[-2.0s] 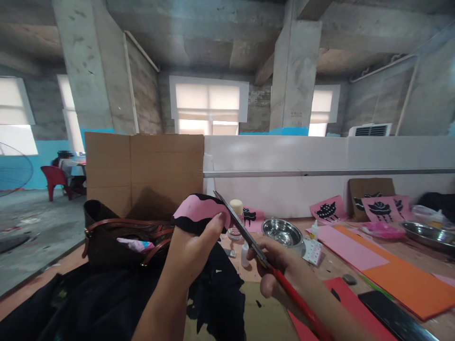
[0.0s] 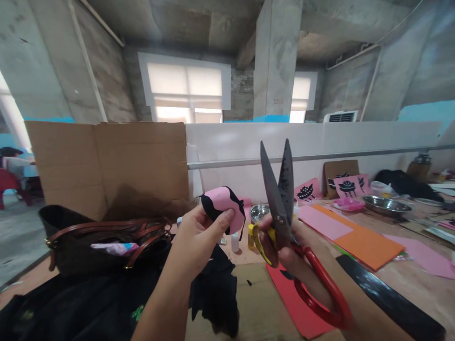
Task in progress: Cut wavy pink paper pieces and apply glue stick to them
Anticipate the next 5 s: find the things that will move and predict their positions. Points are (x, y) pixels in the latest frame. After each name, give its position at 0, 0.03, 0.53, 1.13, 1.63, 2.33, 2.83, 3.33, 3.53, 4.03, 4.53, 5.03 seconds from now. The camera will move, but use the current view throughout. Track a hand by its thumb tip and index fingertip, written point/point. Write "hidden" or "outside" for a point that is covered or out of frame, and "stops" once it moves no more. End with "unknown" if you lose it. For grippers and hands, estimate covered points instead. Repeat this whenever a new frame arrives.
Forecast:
large scissors with red and yellow handles: (283, 236) (284, 235) (280, 258) (282, 291) (277, 294) (280, 292) stops
wavy pink paper template with black fabric backing: (223, 204) (221, 202) (212, 207) (222, 225) (229, 230) (240, 243) stops
left hand: (237, 209)/(235, 205) (235, 208)/(233, 205) (224, 209)/(223, 204) (230, 224)/(229, 222) (239, 232)/(237, 228) (251, 248)/(250, 246) (251, 248)/(252, 253) (252, 249)/(252, 256) (252, 250)/(252, 253) (252, 251)/(253, 254) (253, 251)/(253, 253) (253, 250)/(249, 246)

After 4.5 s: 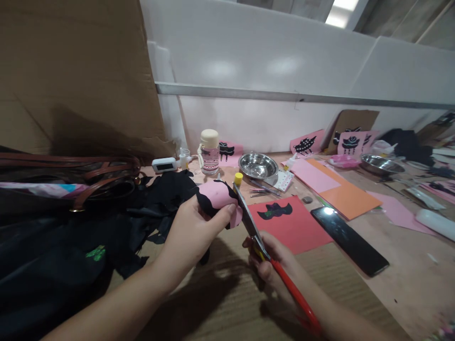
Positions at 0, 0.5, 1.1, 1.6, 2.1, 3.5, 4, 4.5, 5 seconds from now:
left hand: (235, 205)/(235, 207) (236, 204)/(232, 197) (236, 204)/(230, 197) (235, 204)/(230, 214) (233, 204)/(228, 206) (234, 204)/(231, 194) (234, 203)/(231, 193) (235, 209)/(233, 212) (236, 210)/(234, 210)
right hand: (257, 266)/(243, 250) (257, 266)/(244, 251) (258, 267)/(244, 250) (258, 268)/(243, 250) (259, 268)/(244, 251) (256, 271)/(245, 252) (257, 270)/(245, 254) (261, 275)/(245, 251) (254, 271)/(244, 248)

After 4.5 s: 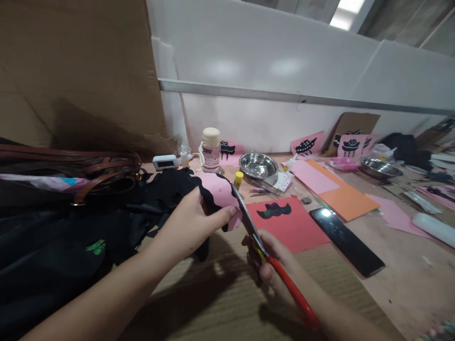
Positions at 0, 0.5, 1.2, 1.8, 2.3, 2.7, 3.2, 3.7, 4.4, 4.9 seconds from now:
left hand: (236, 207)/(233, 210) (236, 208)/(234, 208) (236, 203)/(231, 195) (240, 204)/(242, 204) (240, 204)/(238, 218) (239, 203)/(236, 220) (236, 206)/(232, 223) (239, 205)/(234, 225) (241, 204)/(240, 205) (241, 203)/(240, 207)

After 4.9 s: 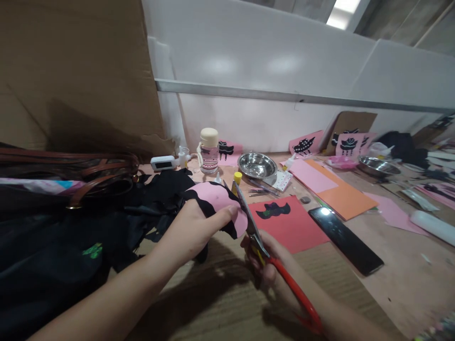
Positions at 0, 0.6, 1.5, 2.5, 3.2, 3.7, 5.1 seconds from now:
wavy pink paper template with black fabric backing: (217, 200) (217, 199) (218, 202) (219, 202) (221, 192) stops
left hand: (240, 204)/(239, 208) (239, 205)/(236, 219) (239, 206)/(241, 215) (240, 206)/(242, 219) (238, 200)/(234, 196) (233, 199)/(230, 202) (229, 204)/(216, 206)

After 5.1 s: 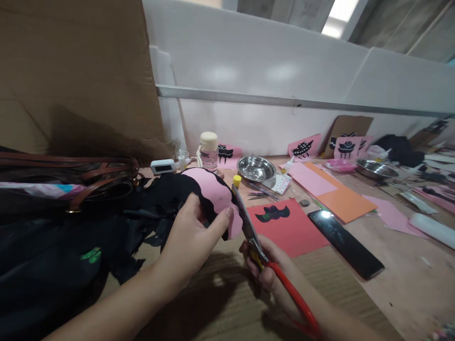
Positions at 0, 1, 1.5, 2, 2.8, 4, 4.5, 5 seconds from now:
left hand: (228, 207)/(215, 209) (228, 208)/(209, 220) (229, 205)/(224, 199) (229, 210)/(218, 212) (228, 210)/(222, 210) (227, 209)/(225, 203) (230, 212)/(222, 210) (228, 213)/(217, 216)
right hand: (263, 271)/(240, 254) (263, 273)/(241, 257) (261, 273)/(240, 256) (260, 271)/(239, 254) (262, 272)/(241, 254) (259, 278)/(241, 257) (261, 282)/(239, 256) unknown

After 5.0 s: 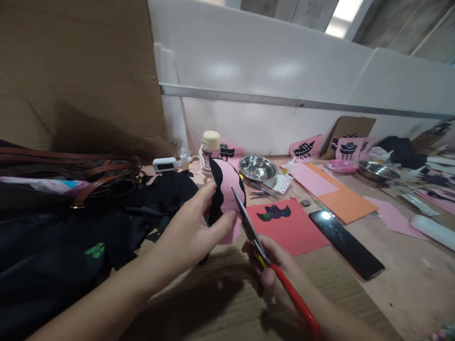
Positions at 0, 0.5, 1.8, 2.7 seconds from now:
wavy pink paper template with black fabric backing: (227, 195) (224, 199) hidden (227, 208)

